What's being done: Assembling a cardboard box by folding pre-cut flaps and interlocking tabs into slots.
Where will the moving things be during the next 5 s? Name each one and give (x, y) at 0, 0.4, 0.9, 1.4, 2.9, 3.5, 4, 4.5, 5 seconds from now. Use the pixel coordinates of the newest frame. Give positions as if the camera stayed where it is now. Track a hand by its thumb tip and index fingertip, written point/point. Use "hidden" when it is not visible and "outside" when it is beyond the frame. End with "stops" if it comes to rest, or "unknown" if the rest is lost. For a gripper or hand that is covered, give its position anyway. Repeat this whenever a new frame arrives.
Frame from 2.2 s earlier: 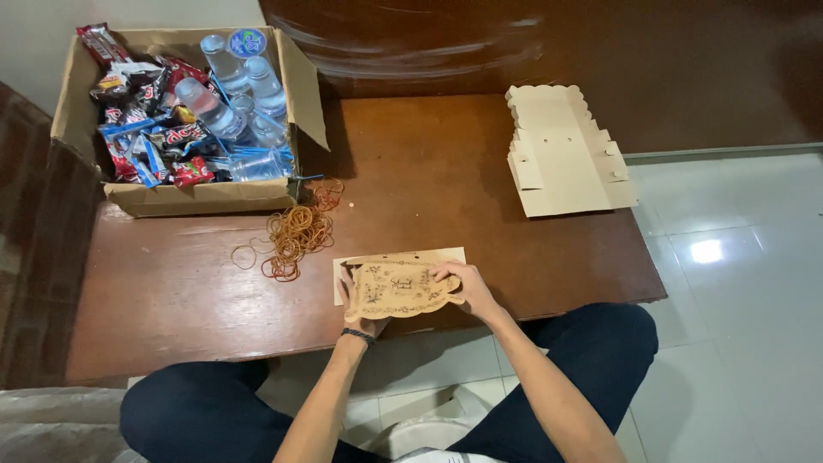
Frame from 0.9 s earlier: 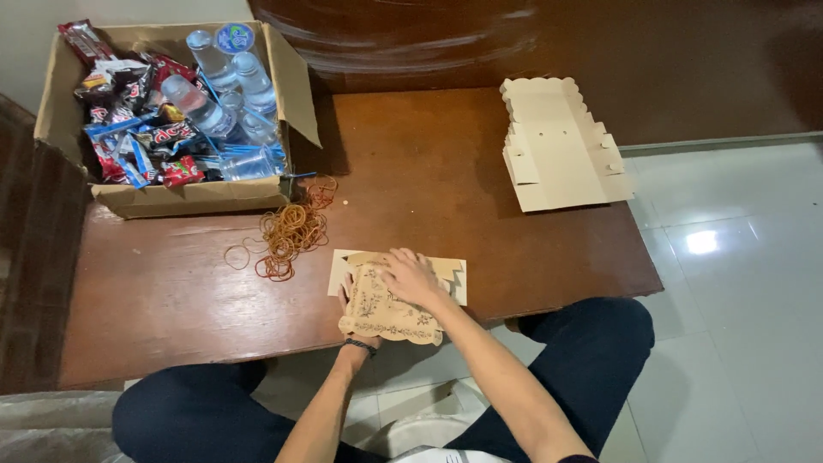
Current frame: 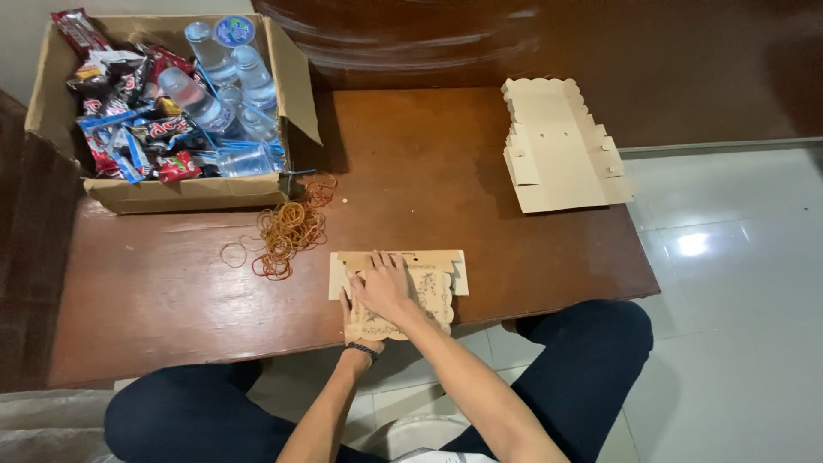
scalloped brown cardboard snack box: (399, 292) (400, 293) (399, 294) (400, 295) (400, 287) (393, 270) stops
right hand: (352, 275)/(367, 260) (351, 291)/(363, 271) (349, 290)/(361, 266) (372, 283)/(384, 261) (433, 303)/(416, 294) (417, 248)/(410, 239) (415, 279)/(407, 256) (391, 279)/(388, 252) (372, 282)/(366, 255)

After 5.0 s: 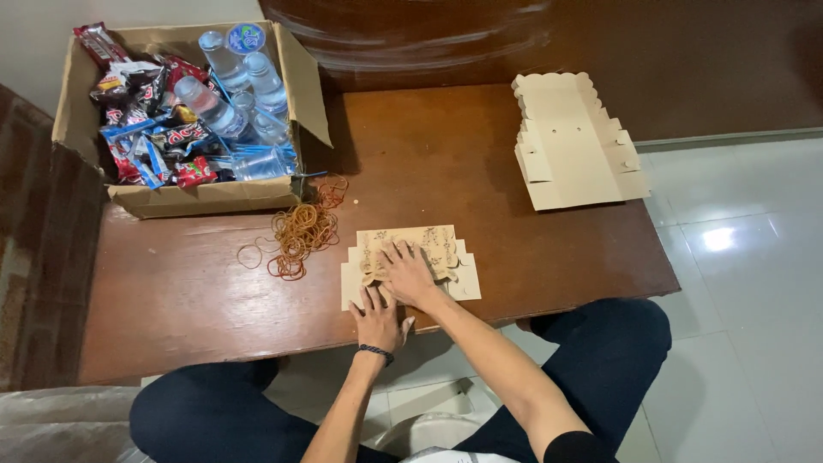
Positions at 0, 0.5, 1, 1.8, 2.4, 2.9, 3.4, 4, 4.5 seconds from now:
scalloped brown cardboard snack box: (409, 268) (409, 266) (408, 268) (409, 268) (408, 264) (408, 261) (409, 260) (410, 268) (407, 248)
left hand: (411, 321)/(394, 289) (410, 321)/(395, 291) (413, 322)/(394, 289) (415, 311)/(395, 291) (406, 273)/(386, 248) (402, 259)/(395, 256) (409, 289)/(397, 273) (397, 261)/(387, 228) (401, 249)/(392, 220)
right hand: (383, 283)/(377, 255) (354, 276)/(371, 246) (399, 263)/(411, 235) (450, 324)/(463, 298) (448, 314)/(460, 284) (450, 311)/(458, 290) (443, 287)/(452, 289) (437, 304)/(436, 295) (442, 296)/(450, 311)

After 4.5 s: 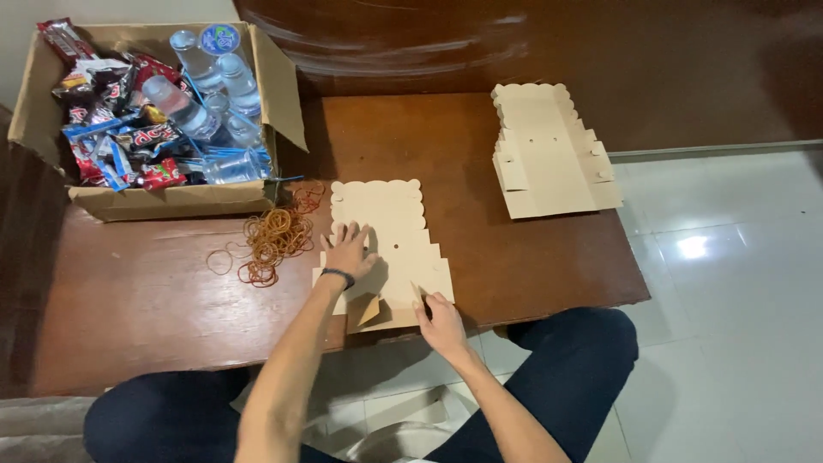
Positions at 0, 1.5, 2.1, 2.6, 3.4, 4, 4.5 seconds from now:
left hand: (376, 255)/(368, 226) (375, 305)/(360, 277) (401, 307)/(383, 284) (428, 301)/(417, 291) (428, 295)/(421, 298) stops
right hand: (415, 303)/(424, 318) (422, 289)/(431, 281) (414, 287)/(426, 286) (440, 277)/(433, 290) (442, 292)/(437, 296) (438, 291)/(431, 297) (437, 291)/(431, 298)

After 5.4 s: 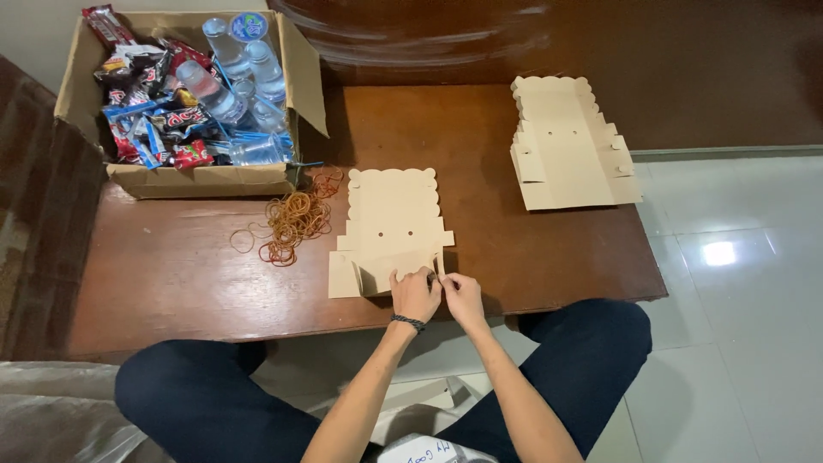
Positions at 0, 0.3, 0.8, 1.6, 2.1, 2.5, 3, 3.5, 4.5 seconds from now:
left hand: (434, 282)/(433, 278) (430, 279)/(430, 275) (429, 280)/(434, 279) (415, 287)/(417, 270) (330, 287)/(317, 274) (347, 284)/(327, 276) (352, 286)/(347, 294) (343, 284)/(348, 290) (361, 286)/(363, 286)
right hand: (443, 279)/(437, 289) (440, 278)/(438, 292) (440, 281)/(444, 276) (438, 279)/(446, 270) (370, 292)/(378, 271) (342, 282)/(356, 284) (364, 278)/(366, 290) (359, 289)/(368, 293) (359, 283)/(360, 280)

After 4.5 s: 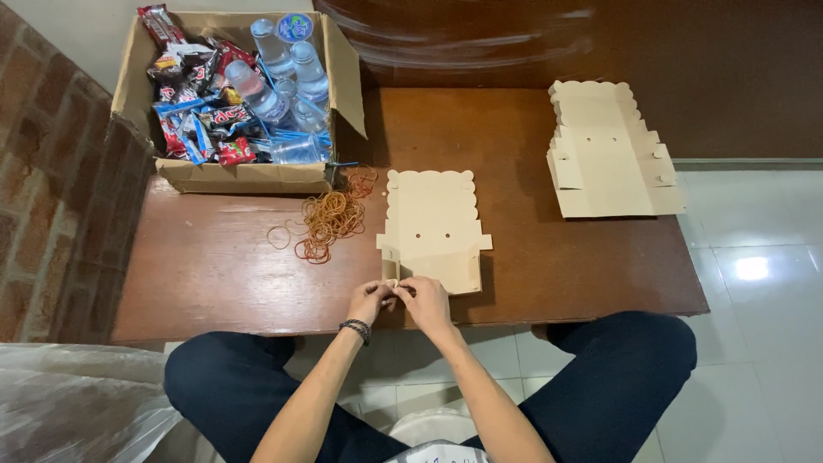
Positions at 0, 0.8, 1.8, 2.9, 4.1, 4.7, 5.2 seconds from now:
left hand: (395, 289)/(396, 289) (396, 289)/(397, 289) (392, 284)/(397, 286) (402, 288)/(395, 288) (385, 261)/(368, 258) (396, 246)/(389, 241) (413, 224)/(388, 224)
right hand: (396, 288)/(396, 284) (397, 286)/(395, 284) (403, 284)/(400, 284) (407, 283)/(405, 292) (456, 280)/(501, 263) (476, 281)/(478, 252) (462, 284)/(461, 254)

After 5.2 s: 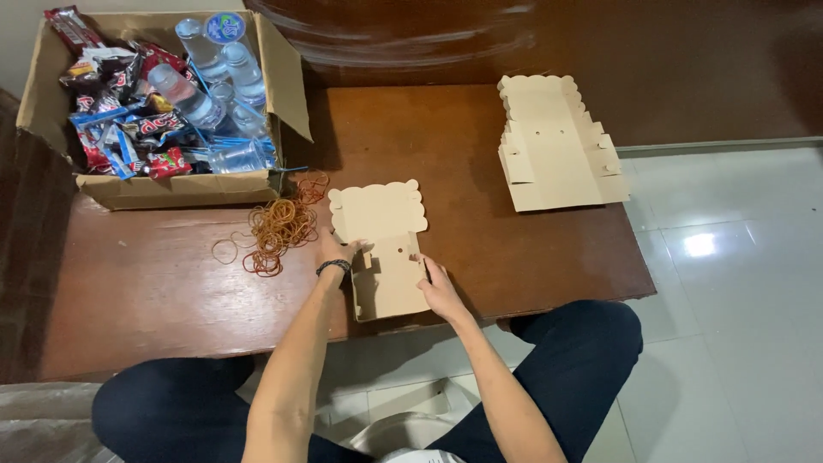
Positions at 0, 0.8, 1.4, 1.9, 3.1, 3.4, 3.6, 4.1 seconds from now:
scalloped brown cardboard snack box: (383, 251) (385, 252) (383, 261) (388, 276) (390, 266) stops
left hand: (362, 227)/(338, 228) (344, 248)/(340, 242) (349, 240)/(348, 242) (362, 259)/(342, 254) (431, 272)/(418, 271) (424, 272)/(425, 274) stops
right hand: (417, 284)/(416, 254) (421, 283)/(425, 254) (414, 293)/(425, 260) (411, 283)/(426, 261) (424, 281)/(423, 268) (428, 278)/(431, 264) (433, 277)/(430, 275) (437, 276)/(431, 281)

